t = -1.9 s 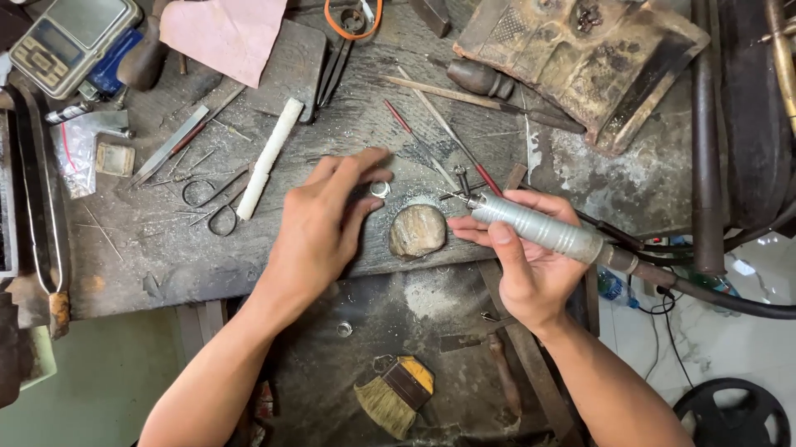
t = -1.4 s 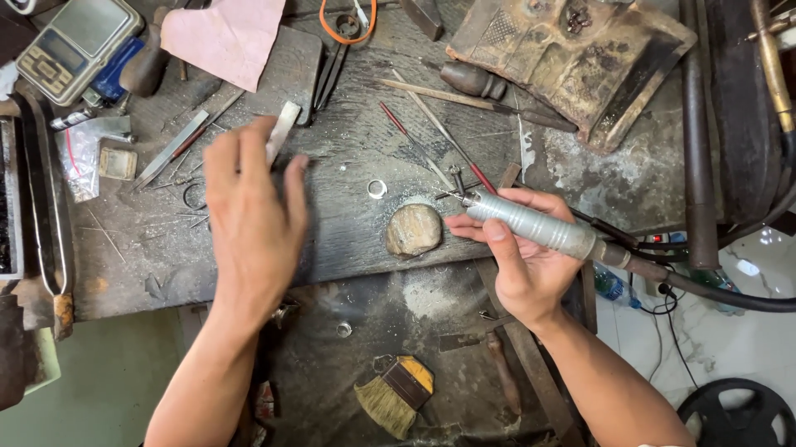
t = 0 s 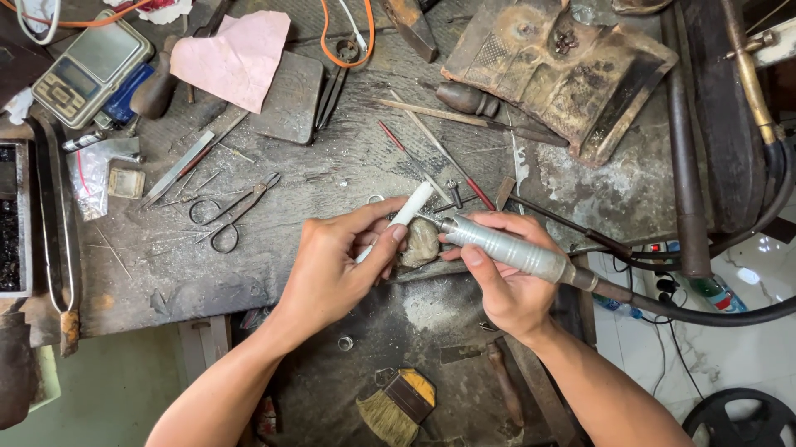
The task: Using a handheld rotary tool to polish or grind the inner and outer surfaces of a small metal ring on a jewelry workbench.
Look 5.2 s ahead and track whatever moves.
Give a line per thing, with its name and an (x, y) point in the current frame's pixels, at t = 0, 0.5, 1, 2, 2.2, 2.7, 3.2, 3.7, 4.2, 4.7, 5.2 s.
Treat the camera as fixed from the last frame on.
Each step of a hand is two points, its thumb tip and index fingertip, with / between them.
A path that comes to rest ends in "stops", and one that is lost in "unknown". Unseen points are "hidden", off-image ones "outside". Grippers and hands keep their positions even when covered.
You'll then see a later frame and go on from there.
small silver ring: (376, 200) (376, 200) (390, 206) (419, 219) stops
white wax stick: (398, 222) (336, 180) (290, 178) stops
silver rotary tool handpiece: (510, 248) (525, 245) (566, 220) (519, 245) (516, 241) (514, 241) (509, 244) stops
left hand: (401, 229)/(415, 203) (340, 189)/(338, 162) (369, 224)/(395, 211) (413, 229)/(416, 222) (412, 222)/(415, 220) (409, 224)/(415, 219) (408, 225)/(409, 224) stops
right hand: (466, 250)/(477, 220) (479, 246)/(495, 218) (537, 217)/(566, 199) (475, 239)/(490, 218) (478, 238)/(491, 218) (468, 234)/(484, 218) (464, 236)/(483, 219) (462, 236)/(483, 221) (463, 235)/(484, 220) (458, 236)/(482, 222) (463, 239)/(491, 222)

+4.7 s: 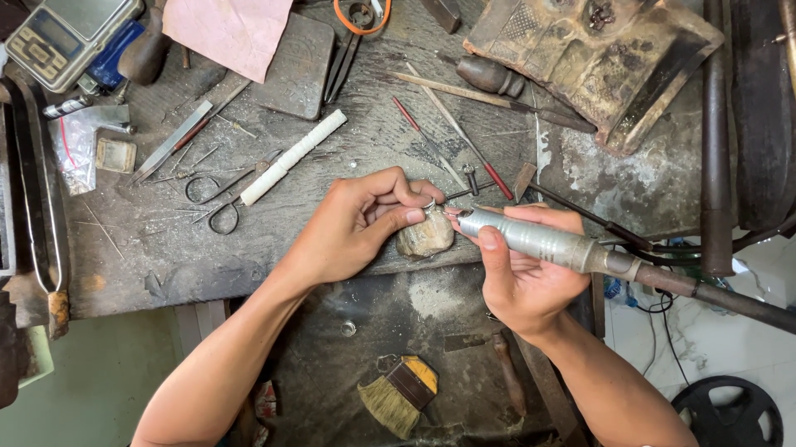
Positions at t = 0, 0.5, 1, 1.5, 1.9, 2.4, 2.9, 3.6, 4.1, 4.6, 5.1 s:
silver rotary tool handpiece: (529, 238) (528, 238) (526, 234) (526, 235) (526, 232) (525, 235) (534, 232) (527, 235) (524, 236) (524, 238) (576, 240)
right hand: (475, 227)/(500, 212) (479, 229)/(509, 211) (479, 227)/(512, 207) (462, 227)/(499, 204) (473, 229)/(511, 202) (475, 230)/(508, 207) (484, 229)/(507, 210) (474, 231)/(498, 209) (464, 230)/(490, 210) (463, 234)/(487, 211) (522, 230)/(548, 206)

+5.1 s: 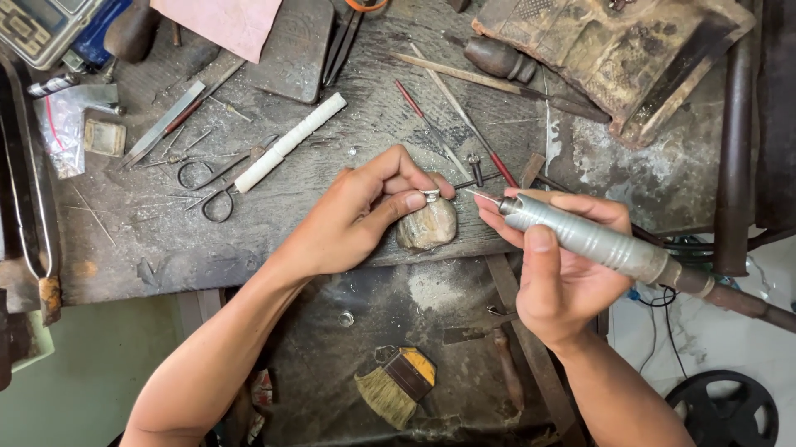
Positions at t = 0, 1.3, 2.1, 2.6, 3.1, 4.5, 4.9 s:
silver rotary tool handpiece: (585, 238) (535, 235) (526, 237) (531, 234) (531, 241) (527, 243) (538, 244)
left hand: (423, 195)/(424, 195) (425, 203)/(413, 206) (425, 201)/(406, 207) (426, 199)/(411, 203) (425, 202)/(413, 205) (426, 201)/(410, 207) (425, 199)/(417, 203)
right hand: (528, 227)/(556, 202) (493, 228)/(513, 203) (473, 222)/(501, 204) (481, 225)/(512, 200) (481, 228)/(511, 207) (467, 228)/(498, 204) (483, 232)/(512, 207)

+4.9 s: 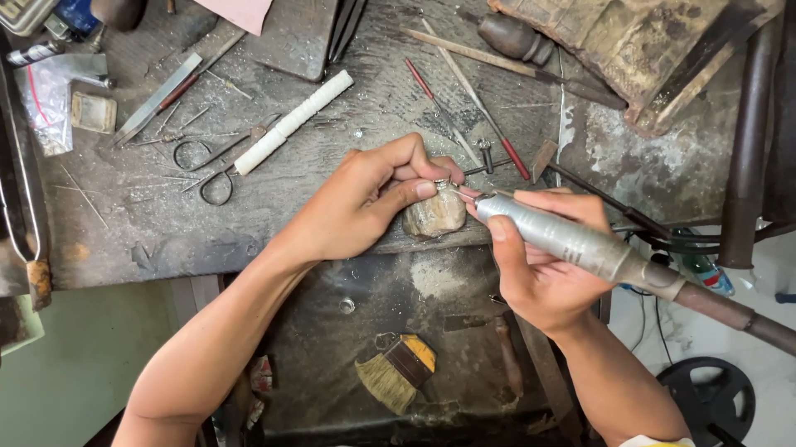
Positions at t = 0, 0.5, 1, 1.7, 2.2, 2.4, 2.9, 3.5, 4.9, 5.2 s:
small silver ring: (443, 185) (446, 178) (443, 178) (434, 181) (430, 179) (431, 182) (440, 186) (435, 199) (378, 193) (378, 193)
silver rotary tool handpiece: (552, 235) (551, 233) (575, 239) (585, 225) (589, 226) (588, 224) (588, 223) (590, 225) (370, 347) (364, 336)
left hand: (436, 186)/(427, 190) (439, 181)/(467, 164) (439, 177)/(449, 166) (434, 163)/(431, 172) (429, 156)/(425, 174) (429, 160)/(428, 178) (441, 202)/(441, 157) (432, 219)/(436, 170) (436, 310)/(428, 315) (416, 271)/(405, 282)
right hand: (496, 221)/(526, 196) (496, 220)/(529, 195) (520, 228)/(546, 201) (544, 224)/(555, 197) (550, 226)/(560, 195) (551, 222)/(561, 193) (551, 223)/(559, 193) (548, 225)/(559, 191) (325, 384)/(319, 333) (321, 370)/(316, 324)

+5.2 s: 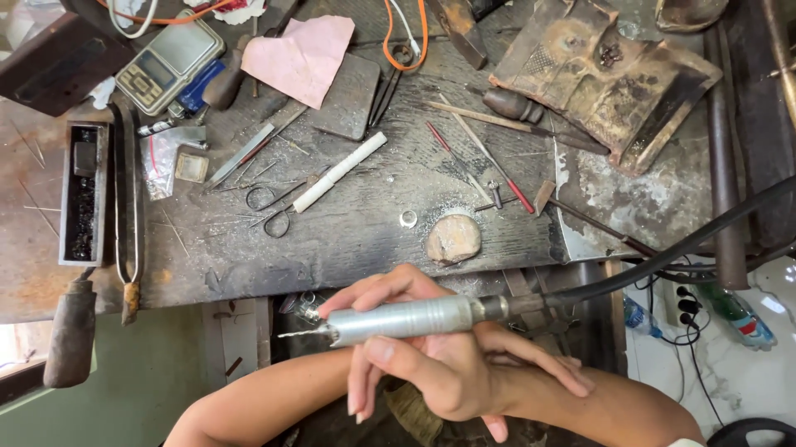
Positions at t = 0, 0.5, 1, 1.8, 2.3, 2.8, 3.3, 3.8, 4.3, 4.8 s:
white wax stick: (340, 171) (340, 171) (340, 171) (340, 171) (340, 171) (340, 171) (336, 169) (434, 218) (436, 227) (429, 221)
silver rotary tool handpiece: (400, 320) (489, 312) (496, 311) (482, 306) (498, 305) (574, 267) (576, 255) (555, 260) (547, 260) (557, 255)
left hand: (437, 302)/(427, 312) (460, 326)/(441, 347) (469, 343)/(444, 362) (505, 391)/(515, 363) (484, 356)/(510, 335) (482, 350)/(467, 330) (331, 181)/(329, 173) (434, 228)/(439, 211) (430, 236)/(434, 222) (424, 229)/(430, 222)
right hand: (369, 343)/(364, 313) (465, 330)/(455, 305) (472, 330)/(466, 305) (457, 323)/(450, 299) (471, 324)/(466, 297) (543, 276)/(545, 247) (551, 261)/(550, 232) (521, 266)/(527, 239) (511, 266)/(519, 240) (522, 260)/(528, 230)

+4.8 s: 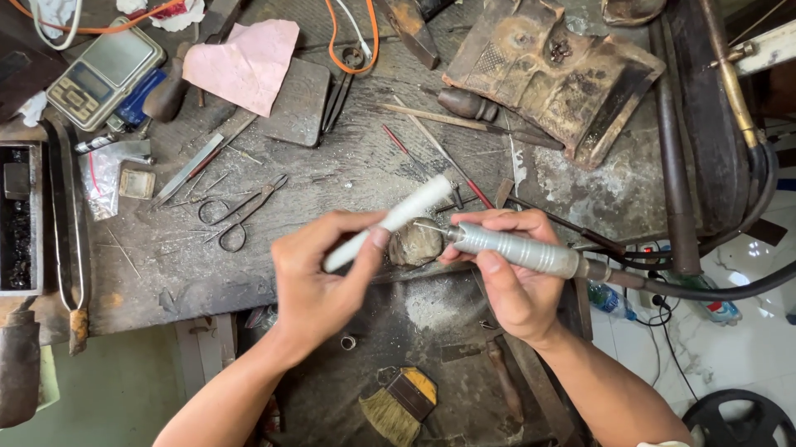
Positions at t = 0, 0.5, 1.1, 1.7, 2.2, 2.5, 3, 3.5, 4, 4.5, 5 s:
small silver ring: (367, 225) (367, 225) (399, 226) (422, 217) (419, 217) (421, 219) (418, 215) (420, 218) (417, 218) stops
white wax stick: (388, 223) (306, 174) stops
silver rotary tool handpiece: (517, 250) (538, 231) (535, 225) (537, 221) (538, 218) (549, 216) (545, 223) (520, 237) stops
left hand: (384, 232)/(390, 223) (309, 188)/(315, 177) (402, 238)/(404, 207) (416, 230)/(425, 216) (414, 224)/(421, 213) (423, 230)/(425, 219) (412, 222)/(427, 210) (416, 227)/(415, 225) (410, 230)/(414, 224) (420, 229)/(421, 205) (420, 230)/(421, 206)
right hand: (484, 256)/(490, 226) (509, 236)/(512, 208) (508, 229)/(512, 204) (512, 227)/(515, 204) (513, 224)/(520, 199) (540, 212)/(547, 198) (530, 221)/(545, 204) (499, 238)/(508, 219) (490, 236)/(507, 218) stops

